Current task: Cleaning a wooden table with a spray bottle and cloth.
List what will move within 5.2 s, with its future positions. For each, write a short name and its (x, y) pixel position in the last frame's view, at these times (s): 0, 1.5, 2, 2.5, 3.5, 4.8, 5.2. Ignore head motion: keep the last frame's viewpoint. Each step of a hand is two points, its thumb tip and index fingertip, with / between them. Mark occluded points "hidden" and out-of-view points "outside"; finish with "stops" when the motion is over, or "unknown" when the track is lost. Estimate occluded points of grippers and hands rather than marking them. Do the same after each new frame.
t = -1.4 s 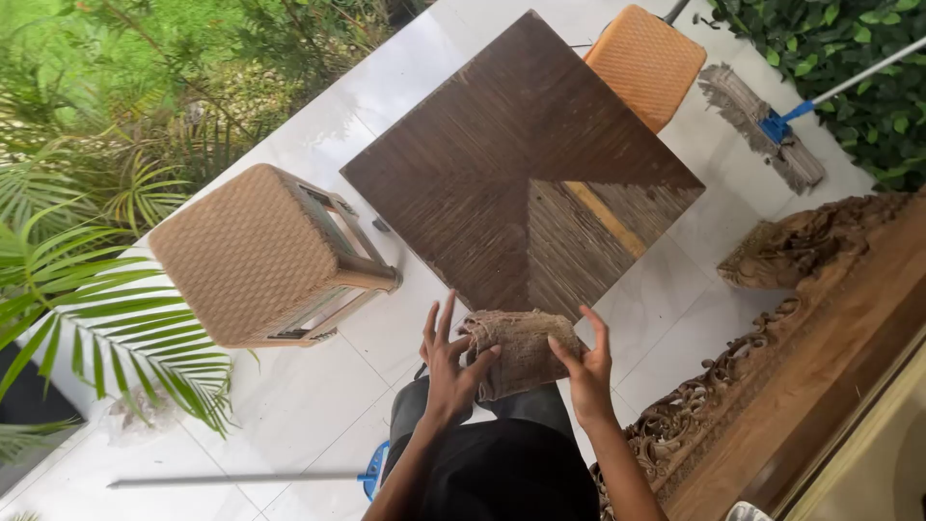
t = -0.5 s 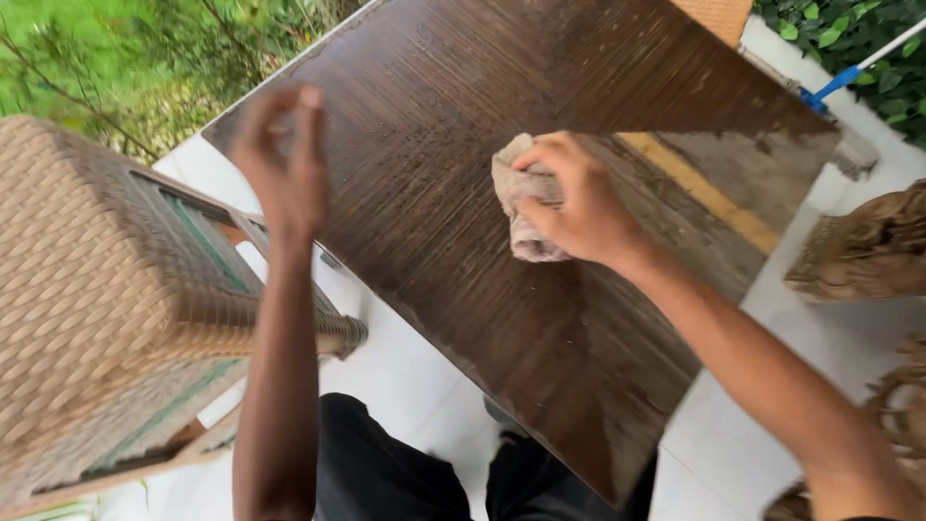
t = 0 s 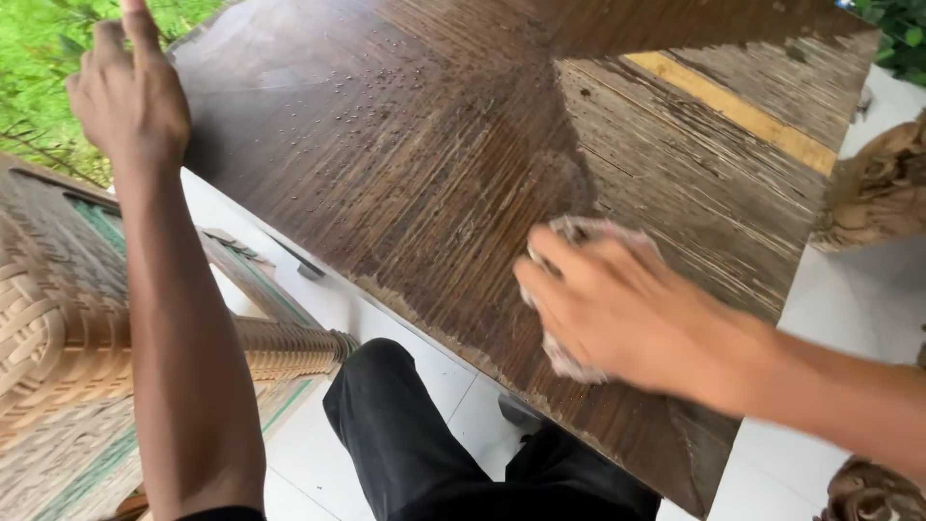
pinkish-beige cleaning cloth: (590, 297) (594, 278) (557, 177) (522, 224) (590, 365) (472, 266) (462, 254)
left hand: (120, 14)/(124, 33) outside/(151, 51) (125, 8)/(151, 57) (100, 5)/(144, 56) outside/(133, 45) (89, 5)/(132, 54) (100, 11)/(118, 45)
right hand: (550, 311)/(538, 282) (576, 295)/(545, 266) (542, 188)/(524, 169) (510, 246)/(487, 208) (588, 414)/(545, 348) (481, 298)/(438, 279) (461, 287)/(410, 242)

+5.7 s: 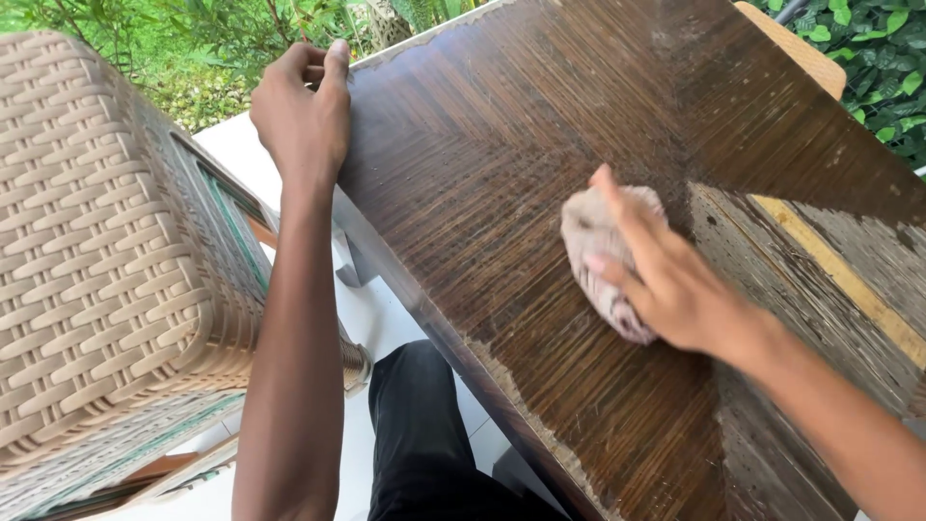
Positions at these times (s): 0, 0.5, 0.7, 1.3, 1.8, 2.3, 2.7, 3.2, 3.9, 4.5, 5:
pinkish-beige cleaning cloth: (618, 260) (514, 277) (523, 280) (472, 288) (452, 242) (490, 274) (492, 212) (417, 189) (372, 120) (336, 98) (400, 100)
left hand: (337, 42)/(330, 67) (325, 36)/(324, 65) (324, 43)/(322, 64) (325, 40)/(325, 62) (331, 50)/(328, 67) (329, 46)/(322, 61) (293, 35)/(305, 56) (202, 36)/(298, 47) (164, 86)/(255, 31) (176, 77)/(258, 40) (261, 38)/(290, 41)
right hand: (591, 264)/(578, 201) (482, 296)/(460, 225) (495, 289)/(469, 224) (448, 287)/(411, 231) (416, 254)/(392, 200) (463, 274)/(427, 218) (443, 236)/(448, 140) (382, 192)/(361, 109) (340, 145)/(302, 84) (298, 105)/(269, 36) (365, 97)/(350, 34)

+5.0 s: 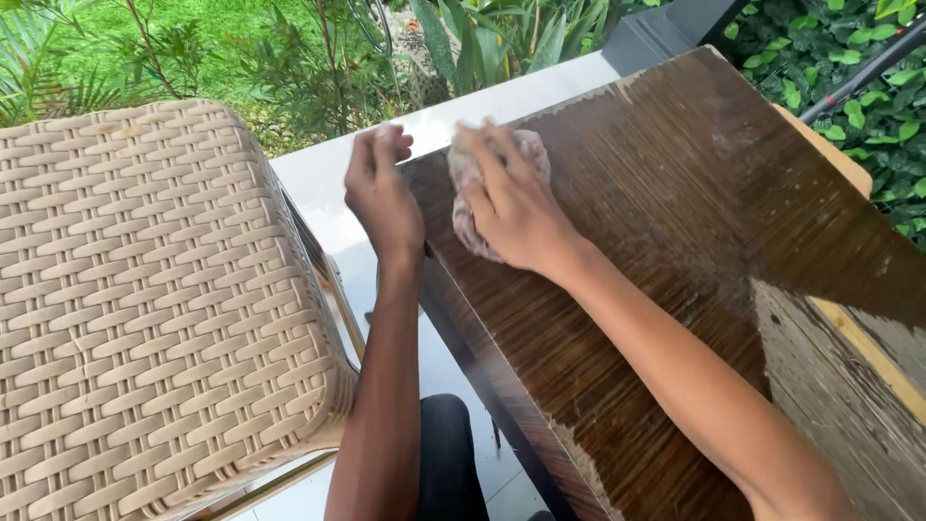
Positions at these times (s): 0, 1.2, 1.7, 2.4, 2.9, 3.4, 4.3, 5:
pinkish-beige cleaning cloth: (499, 192) (562, 218) (548, 200) (636, 277) (719, 252) (672, 289) (693, 218) (597, 168)
left hand: (382, 131)/(400, 131) (448, 132)/(436, 143) (451, 137)/(438, 148) (443, 127)/(431, 136) (434, 131)/(424, 140) (434, 139)/(418, 147) (442, 141)/(426, 148) (441, 129)/(434, 146)
right hand: (469, 188)/(461, 133) (532, 201)/(524, 147) (521, 192)/(521, 136) (615, 267)/(592, 224) (694, 244)/(687, 203) (655, 265)/(653, 221) (670, 198)/(671, 161) (577, 140)/(566, 117)

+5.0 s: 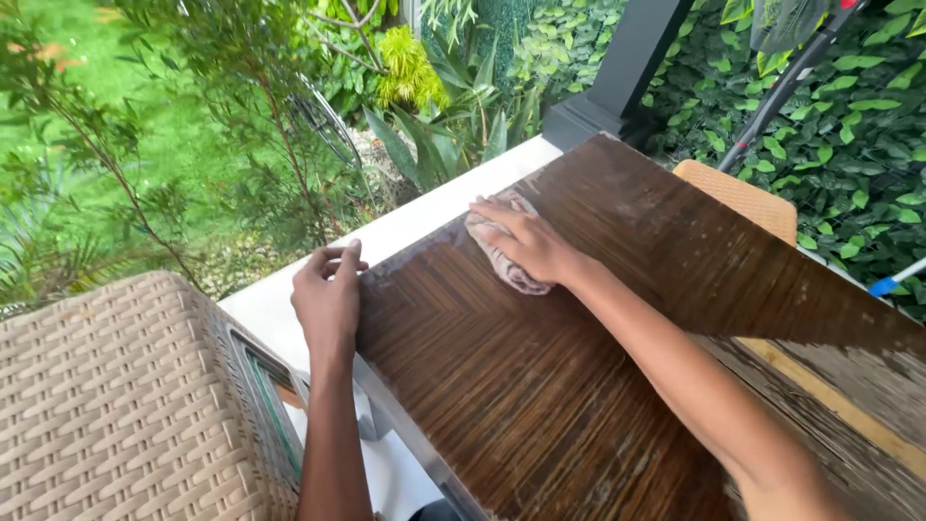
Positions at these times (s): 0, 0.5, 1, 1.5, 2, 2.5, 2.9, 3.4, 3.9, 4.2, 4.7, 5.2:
pinkish-beige cleaning cloth: (511, 242) (520, 235) (542, 228) (549, 242) (609, 272) (697, 280) (723, 307) (738, 302) (794, 310) (799, 315) (823, 317) (842, 330)
left hand: (353, 243)/(354, 256) (348, 242)/(354, 255) (345, 240)/(351, 259) (346, 246)/(350, 260) (347, 250)/(344, 259) (353, 253)/(347, 266) (354, 261)/(338, 269) (335, 269)/(316, 281) (322, 269)/(301, 275) (294, 275)/(279, 284) (277, 280)/(277, 300) (291, 278)/(278, 286)
right hand: (485, 224)/(476, 204) (490, 219)/(488, 196) (516, 211)/(510, 192) (530, 222)/(524, 192) (581, 255)/(589, 219) (667, 264)/(675, 234) (699, 283)/(707, 256) (722, 275)/(720, 252) (780, 281)/(776, 258) (784, 287)/(781, 264) (817, 290)/(814, 267) (837, 300)/(836, 284)

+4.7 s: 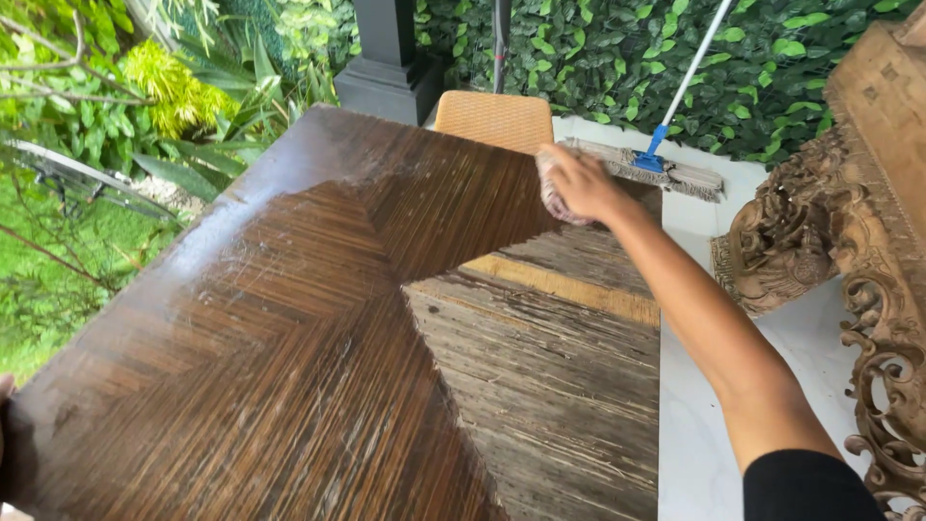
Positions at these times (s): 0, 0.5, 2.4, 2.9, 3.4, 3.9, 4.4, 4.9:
pinkish-beige cleaning cloth: (570, 184) (597, 187) (422, 134) (424, 147) (230, 245) (76, 325) (245, 208) (239, 178)
left hand: (22, 401)/(41, 420) (15, 398)/(12, 411) unknown
right hand: (553, 162)/(548, 141) (580, 162)/(579, 147) (401, 125)/(407, 93) (399, 142)/(402, 113) (207, 250)/(194, 224) (66, 338)/(39, 300) (220, 210)/(225, 187) (219, 183)/(212, 160)

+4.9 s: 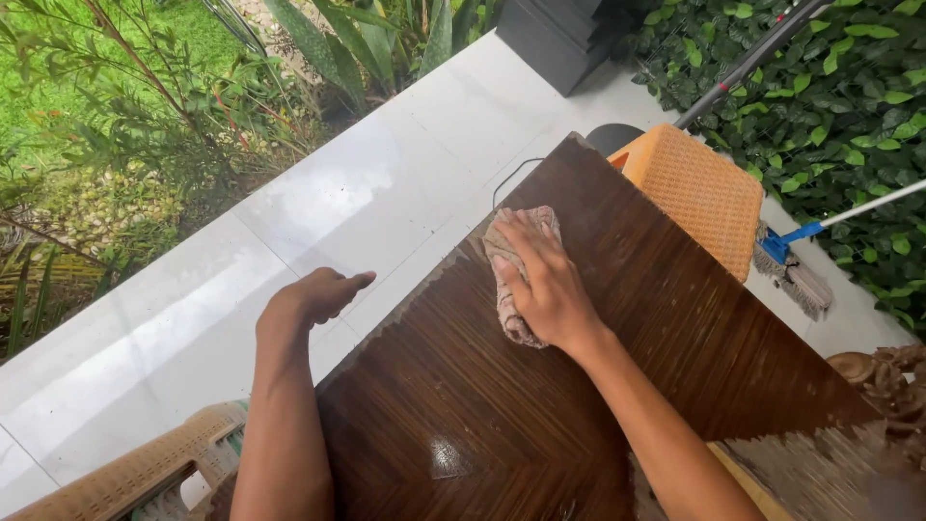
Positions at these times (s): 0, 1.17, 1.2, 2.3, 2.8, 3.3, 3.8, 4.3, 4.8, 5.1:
pinkish-beige cleaning cloth: (525, 274) (544, 254) (546, 246) (568, 203) (573, 201) (586, 222) (622, 234) (642, 250) (599, 233) (588, 211)
left hand: (373, 280)/(339, 313) (481, 235)/(458, 245) (482, 235)/(459, 245) (487, 235)/(465, 246) stops
right hand: (505, 272)/(497, 230) (525, 249)/(524, 208) (525, 242)/(525, 204) (549, 186)/(555, 157) (556, 178)/(563, 150) (572, 192)/(584, 163) (610, 200)/(626, 173) (633, 214)/(646, 186) (591, 203)/(601, 173) (572, 186)/(579, 159)

